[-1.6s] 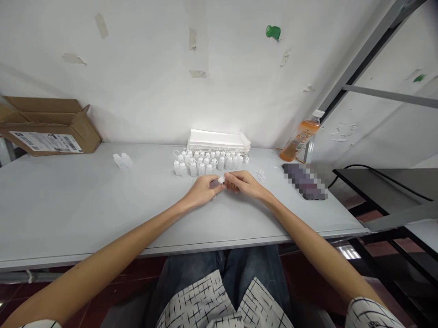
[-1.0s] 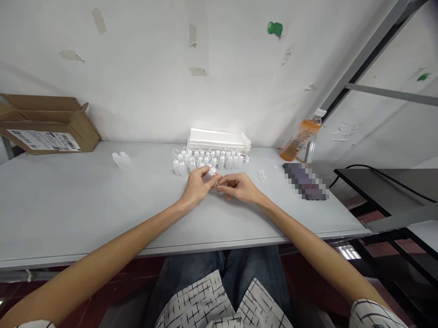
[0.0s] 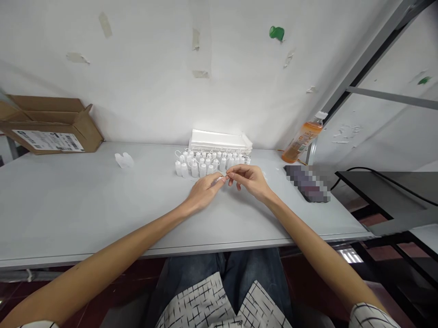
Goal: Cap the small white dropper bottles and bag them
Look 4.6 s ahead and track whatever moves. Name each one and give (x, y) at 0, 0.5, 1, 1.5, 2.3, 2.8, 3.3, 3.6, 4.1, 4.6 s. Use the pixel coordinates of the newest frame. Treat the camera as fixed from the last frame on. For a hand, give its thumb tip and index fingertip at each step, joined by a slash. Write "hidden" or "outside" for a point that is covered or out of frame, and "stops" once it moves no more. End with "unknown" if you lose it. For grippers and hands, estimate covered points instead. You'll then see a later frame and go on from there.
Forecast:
small white dropper bottle: (219, 180) (220, 181) (220, 181) (220, 181) (230, 179) (221, 171) stops
small white dropper bottle: (129, 160) (129, 160) (129, 160) (129, 160) (129, 160) (129, 160) (129, 160) (128, 158) (195, 165) (221, 186)
small white dropper bottle: (120, 160) (120, 160) (120, 160) (120, 160) (120, 160) (120, 160) (120, 160) (122, 164) (182, 174) hidden
left hand: (225, 177)/(226, 187) (225, 178)/(226, 188) (225, 178)/(226, 188) (226, 180)/(227, 188) (236, 190)/(231, 192) (156, 127)/(159, 133) (129, 156)/(123, 150) (141, 160)/(136, 156) (201, 171)/(199, 164) (223, 190)/(223, 186)
right hand: (230, 175)/(227, 175) (229, 175)/(226, 176) (228, 176)/(226, 177) (227, 177)/(226, 179) (241, 167)/(239, 168) (227, 164)/(222, 165) (231, 159)/(227, 160) (263, 144)/(259, 147) (262, 168)/(265, 172) (263, 169)/(266, 173)

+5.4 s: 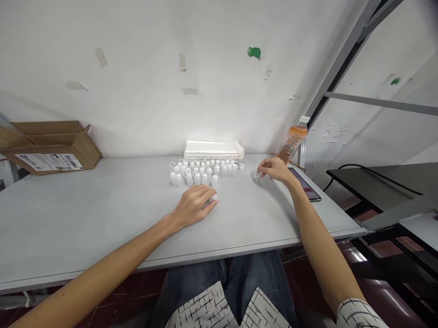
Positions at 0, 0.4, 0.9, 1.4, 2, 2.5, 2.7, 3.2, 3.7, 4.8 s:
thin white cord loop: (256, 176) (258, 171) (254, 173) (257, 180) (225, 201) (220, 199) (224, 198) (225, 191) (225, 187) (223, 189)
left hand: (216, 201)/(216, 197) (215, 199)/(215, 196) (215, 197)/(216, 191) (216, 196)/(218, 183) (219, 202)/(219, 197) (217, 198)/(216, 198) (216, 198)/(217, 197) (216, 198)/(216, 195) (215, 195)/(216, 191) (217, 196)/(215, 196)
right hand: (258, 169)/(259, 171) (262, 165)/(261, 168) (254, 164)/(261, 170) (252, 160)/(254, 165) (222, 193)/(223, 200) (221, 191)/(221, 196) (221, 189)/(221, 194) (219, 187)/(221, 191) (218, 187)/(218, 192) (221, 192)/(212, 189)

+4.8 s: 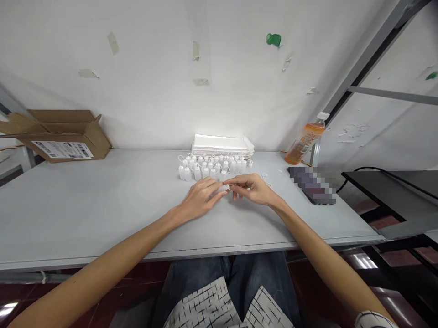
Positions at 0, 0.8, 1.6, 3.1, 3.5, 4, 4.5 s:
left hand: (226, 192)/(223, 192) (226, 195)/(224, 189) (223, 193)/(223, 185) (224, 190)/(227, 184) (221, 191)/(230, 184) (220, 188)/(229, 181) (222, 186)/(226, 179)

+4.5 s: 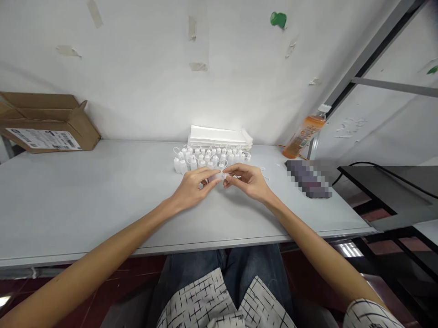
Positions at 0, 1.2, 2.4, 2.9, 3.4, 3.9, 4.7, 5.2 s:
small white dropper bottle: (219, 177) (220, 176) (207, 177) (212, 179) stops
thin white cord loop: hidden (227, 170) (209, 166) (209, 168) (210, 170) (208, 170) hidden hidden
small white bottle cap: hidden hidden (250, 164) (242, 152) (224, 170) (217, 180) stops
left hand: (220, 180)/(223, 173) (217, 181)/(221, 171) (212, 165)/(212, 177) (215, 171)/(211, 179) (216, 172)/(212, 180) (213, 170)/(210, 178) stops
right hand: (227, 178)/(224, 173) (232, 174)/(228, 175) (251, 164)/(250, 165) (241, 155)/(241, 152) (226, 174)/(223, 170) (217, 184)/(216, 179) (215, 182)/(213, 181) (217, 185)/(213, 181)

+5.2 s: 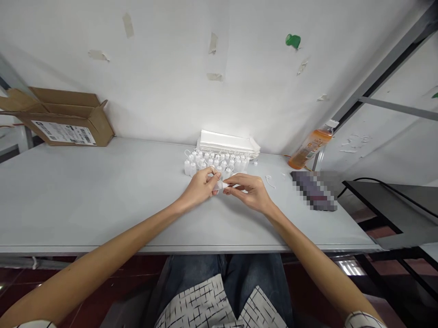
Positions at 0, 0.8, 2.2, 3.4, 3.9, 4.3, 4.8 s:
small white dropper bottle: (229, 175) (229, 175) (229, 175) (236, 176) (243, 177) (234, 177) (234, 176)
small white dropper bottle: (219, 185) (223, 187) (223, 190) (219, 185) (216, 182) (217, 182) (221, 195)
small white bottle cap: (224, 185) (226, 189) (226, 191) (223, 186) (220, 182) (221, 183) (225, 197)
left hand: (224, 172)/(218, 181) (223, 177)/(219, 183) (224, 179)/(221, 185) (217, 174)/(216, 180) (214, 171)/(213, 176) (214, 170)/(213, 176) (227, 182)/(220, 191)
right hand: (226, 190)/(222, 185) (227, 180)/(232, 197) (223, 194)/(233, 203) (244, 180)/(239, 178) (243, 181)/(243, 176) (234, 179)/(234, 173) (238, 170)/(238, 175)

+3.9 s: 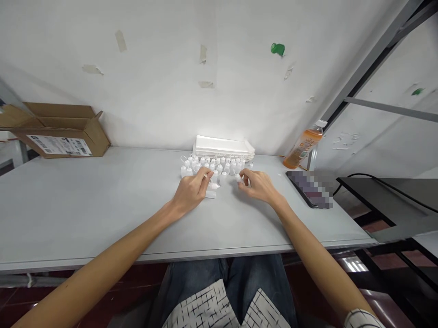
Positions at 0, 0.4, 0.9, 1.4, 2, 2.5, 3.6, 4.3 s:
small white dropper bottle: (240, 179) (231, 180) (230, 179) hidden hidden hidden hidden hidden
small white dropper bottle: (213, 186) (214, 186) (219, 198) (220, 206) (223, 189) stops
thin white cord loop: hidden hidden (215, 185) (222, 184) (231, 182) stops
small white bottle cap: (217, 186) (218, 186) (223, 200) (224, 208) (227, 189) (225, 185) (227, 189) (227, 188)
left hand: (210, 175)/(210, 181) (210, 175)/(210, 180) (224, 186)/(217, 195) (225, 194)/(221, 204) (229, 192)/(227, 197) (226, 186)/(224, 194) (230, 189)/(226, 199) (229, 187)/(226, 198)
right hand: (240, 184)/(240, 179) (231, 182)/(231, 176) (234, 173)/(235, 178) (224, 189)/(223, 191) (233, 182)/(231, 182) (234, 182)/(231, 183) (235, 184)/(234, 186) (237, 184)/(233, 186)

